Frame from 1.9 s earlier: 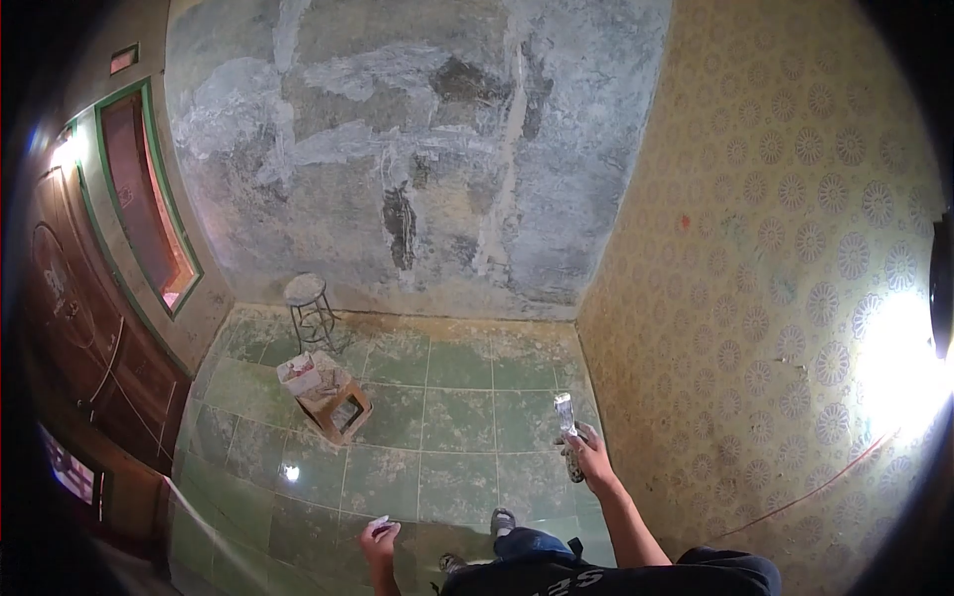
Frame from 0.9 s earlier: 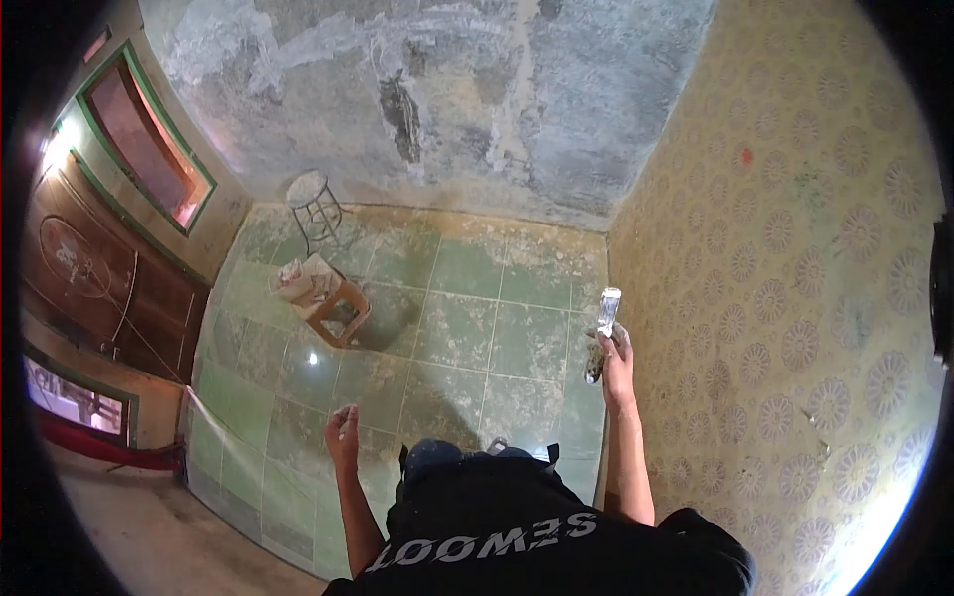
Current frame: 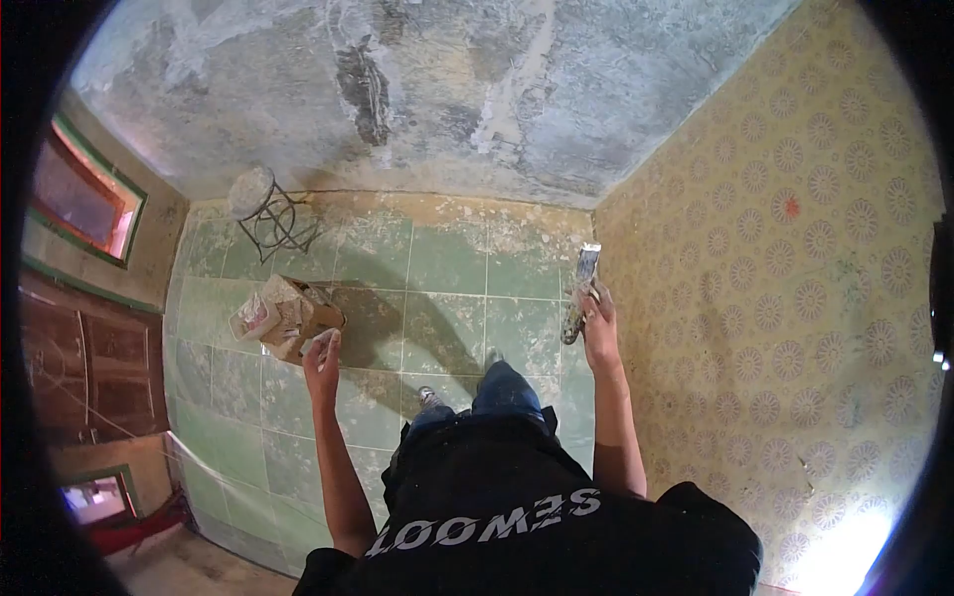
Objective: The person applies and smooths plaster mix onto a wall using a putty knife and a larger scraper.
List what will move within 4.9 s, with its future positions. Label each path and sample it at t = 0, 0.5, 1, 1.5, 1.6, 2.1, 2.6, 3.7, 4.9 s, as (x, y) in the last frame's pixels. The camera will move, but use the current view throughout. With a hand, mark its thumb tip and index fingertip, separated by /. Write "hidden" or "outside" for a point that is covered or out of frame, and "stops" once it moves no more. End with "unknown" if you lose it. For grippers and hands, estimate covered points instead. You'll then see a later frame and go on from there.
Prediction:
narrow metal putty knife: (581, 292) (551, 189) (509, 158) (424, 151) (403, 150) (272, 179) (201, 267) (214, 329) (225, 327)
left hand: (335, 337)/(334, 333) (357, 258)/(354, 261) (322, 215)/(323, 218) (266, 245)/(271, 246) (257, 252)/(261, 253) (226, 280)/(235, 282) (202, 272)/(215, 278) (211, 336)/(218, 344) (223, 336)/(227, 344)
right hand: (586, 295)/(588, 280) (553, 189)/(557, 182) (507, 153)/(514, 151) (425, 149)/(431, 143) (403, 150)/(408, 144) (267, 179)/(273, 173) (206, 268)/(210, 266) (245, 312)/(255, 309) (245, 290)/(249, 291)

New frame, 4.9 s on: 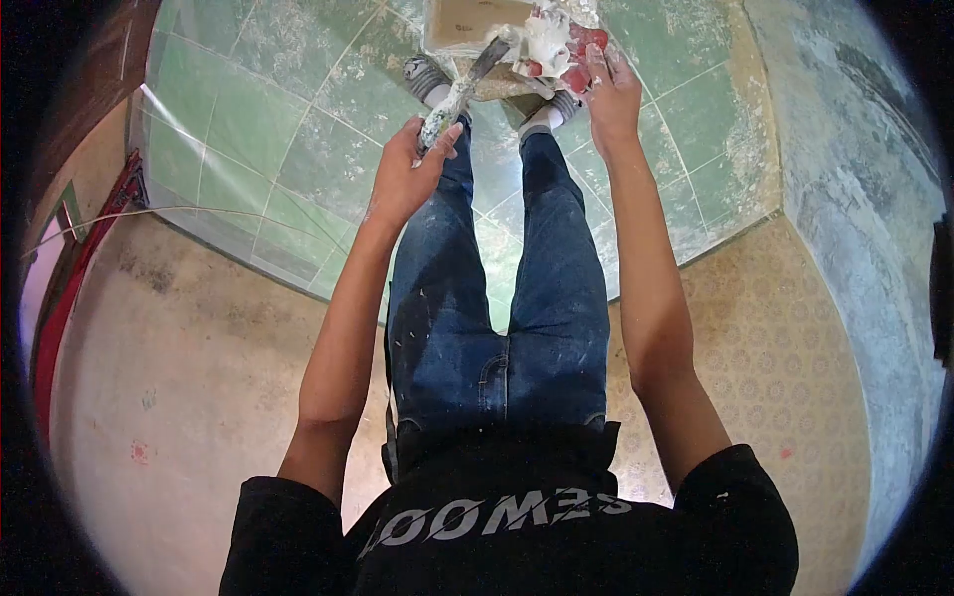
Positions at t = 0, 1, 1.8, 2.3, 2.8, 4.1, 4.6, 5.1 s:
narrow metal putty knife: (462, 89) (464, 77) (458, 97) (495, 98) (497, 88) (499, 76) (492, 62) (492, 65)
left hand: (460, 132)/(448, 139) (465, 103)/(439, 110) (455, 136)/(458, 149) (492, 140)/(478, 148) (493, 123)/(466, 124) (501, 114)/(464, 119) (496, 97)/(460, 102) (495, 104)/(461, 107)
right hand: (591, 50)/(583, 41) (577, 66)/(578, 56) (591, 67)/(589, 59) (583, 52)/(574, 45) (563, 79)/(563, 64) (573, 47)/(576, 32) (575, 51)/(578, 37) (563, 76)/(566, 59)

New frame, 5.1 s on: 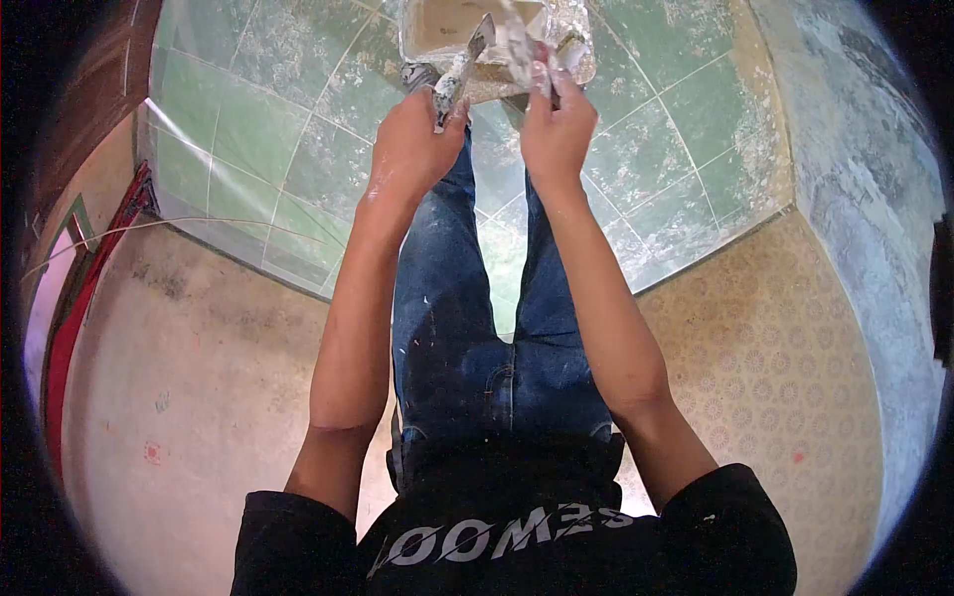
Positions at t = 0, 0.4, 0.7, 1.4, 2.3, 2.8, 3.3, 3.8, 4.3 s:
narrow metal putty knife: (462, 69) (473, 74) (474, 86) (464, 84) (464, 137) (462, 140) (486, 87) (474, 114) (479, 105)
wide red plastic scraper: (525, 51) (527, 56) (541, 50) (546, 51) (563, 64) (567, 48) (541, 65) (590, 55) (554, 62)
left hand: (467, 108)/(435, 114) (483, 113)/(464, 118) (479, 124)/(454, 124) (468, 114)/(474, 129) (436, 178)/(438, 182) (431, 178)/(433, 168) (456, 133)/(466, 133) (442, 158)/(454, 156) (444, 149)/(447, 152)
right hand: (536, 73)/(540, 56) (536, 71)/(543, 55) (548, 61)/(552, 47) (584, 52)/(576, 43) (597, 53)/(589, 47) (600, 26)/(585, 23) (559, 33)/(542, 23) (602, 21)/(584, 20) (571, 26)/(553, 24)

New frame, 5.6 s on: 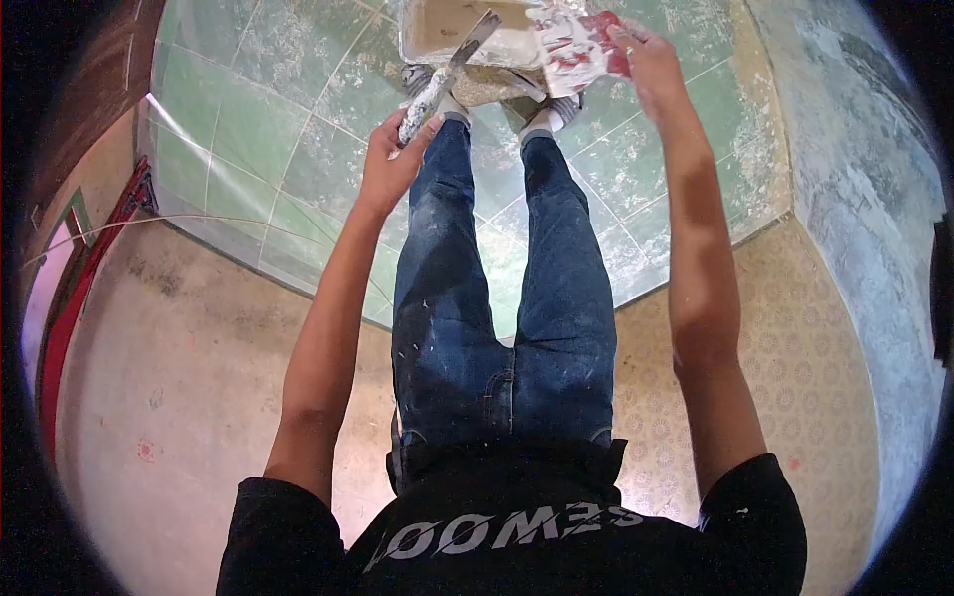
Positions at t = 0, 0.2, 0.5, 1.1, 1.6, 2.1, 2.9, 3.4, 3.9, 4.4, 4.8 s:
narrow metal putty knife: (443, 80) (458, 78) (467, 68) (444, 65) (451, 78) (445, 74) (451, 74) (448, 80) (465, 78) (474, 100) (446, 83)
wide red plastic scraper: (575, 49) (548, 63) (542, 60) (567, 52) (580, 31) (550, 61) (529, 65) (565, 38) (545, 64) (540, 67) (575, 42)
left hand: (446, 127)/(442, 125) (453, 115)/(443, 101) (440, 111)/(434, 83) (418, 111)/(408, 83) (421, 121)/(413, 94) (444, 118)/(442, 118) (447, 121)/(438, 112) (439, 121)/(428, 102) (432, 123)/(454, 135) (440, 134)/(449, 154) (433, 122)/(437, 138)
right hand: (606, 30)/(599, 26) (580, 45)/(573, 39) (581, 48)/(571, 41) (606, 43)/(595, 38) (616, 26)/(606, 20) (592, 48)/(583, 38) (571, 68)/(564, 60) (600, 49)/(590, 39) (580, 44)/(569, 37) (554, 33)/(544, 31) (617, 17)/(600, 10)

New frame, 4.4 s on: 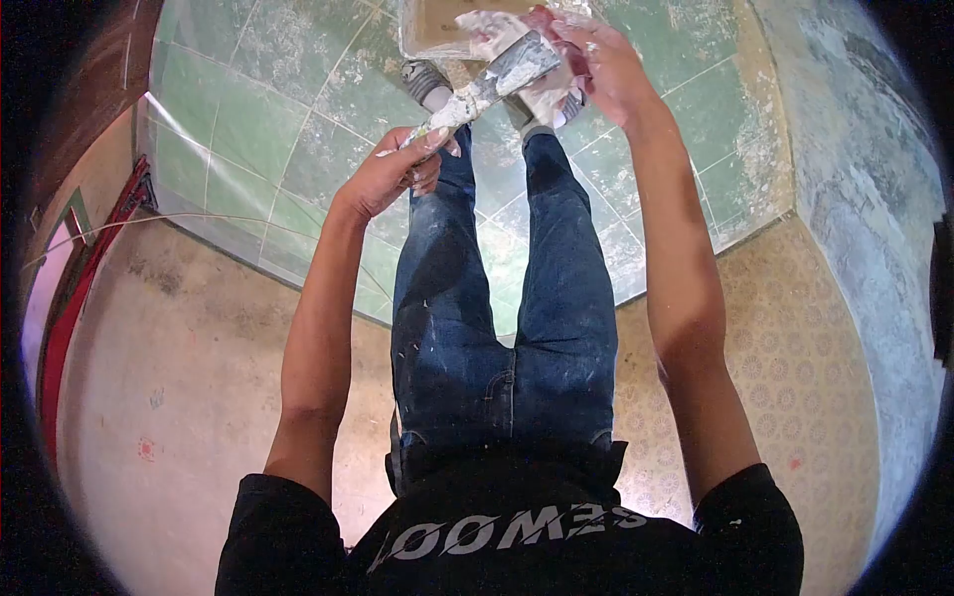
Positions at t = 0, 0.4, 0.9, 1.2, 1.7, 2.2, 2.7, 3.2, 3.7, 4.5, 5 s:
narrow metal putty knife: (474, 97) (446, 79) (449, 77) (457, 81) (446, 78) (455, 78) (439, 77) (498, 108) (512, 108) (509, 73) (504, 73)
wide red plastic scraper: (543, 63) (579, 37) (475, 72) (503, 35) (496, 50) (507, 57) (558, 40) (568, 34) (556, 35) (551, 29) (550, 26)
left hand: (439, 132)/(449, 152) (432, 119)/(436, 136) (470, 105)/(456, 134) (465, 123)/(455, 150) (456, 123)/(456, 147) (462, 126)/(459, 153) (443, 136)/(441, 137) (486, 166)/(462, 132) (506, 164)/(480, 139) (507, 131)/(478, 126) (505, 126)/(473, 122)
right hand: (556, 28)/(547, 26) (622, 12)/(604, 5) (503, 106)/(491, 76) (525, 74)/(512, 47) (515, 85)/(506, 61) (526, 101)/(516, 70) (594, 43)/(597, 25) (580, 52)/(585, 35) (560, 62)/(560, 47) (556, 53)/(560, 35) (562, 49)/(560, 36)

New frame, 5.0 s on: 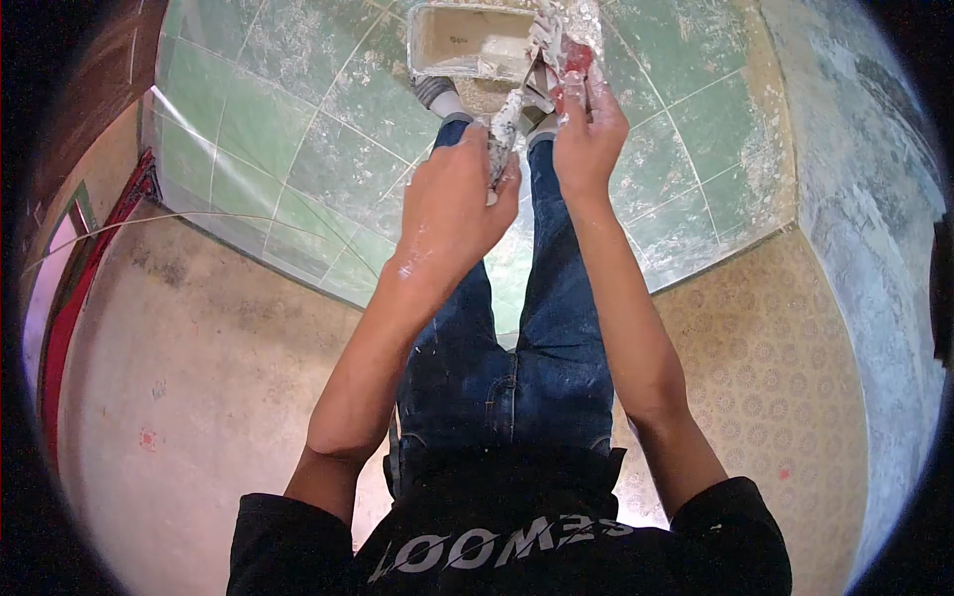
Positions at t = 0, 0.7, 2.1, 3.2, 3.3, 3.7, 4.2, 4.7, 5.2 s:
narrow metal putty knife: (511, 109) (508, 99) (529, 136) (498, 105) (507, 113) (503, 104) (509, 112) (449, 115) (459, 146)
wide red plastic scraper: (559, 55) (543, 52) (558, 74) (559, 83) (560, 83) (528, 105) (532, 106) (573, 105) (551, 112)
left hand: (510, 164)/(479, 156) (511, 150)/(480, 143) (529, 194)/(499, 159) (511, 152)/(481, 143) (517, 162)/(486, 151) (515, 142)/(482, 129) (521, 156)/(486, 137) (448, 149)/(444, 151) (407, 184)/(423, 188)
right hand: (570, 80)/(569, 65) (548, 83)/(552, 67) (576, 92)/(575, 75) (566, 105)/(571, 87) (567, 103)/(572, 84) (545, 127)/(548, 102) (542, 126)/(544, 108) (614, 112)/(615, 94) (581, 82)/(568, 72)

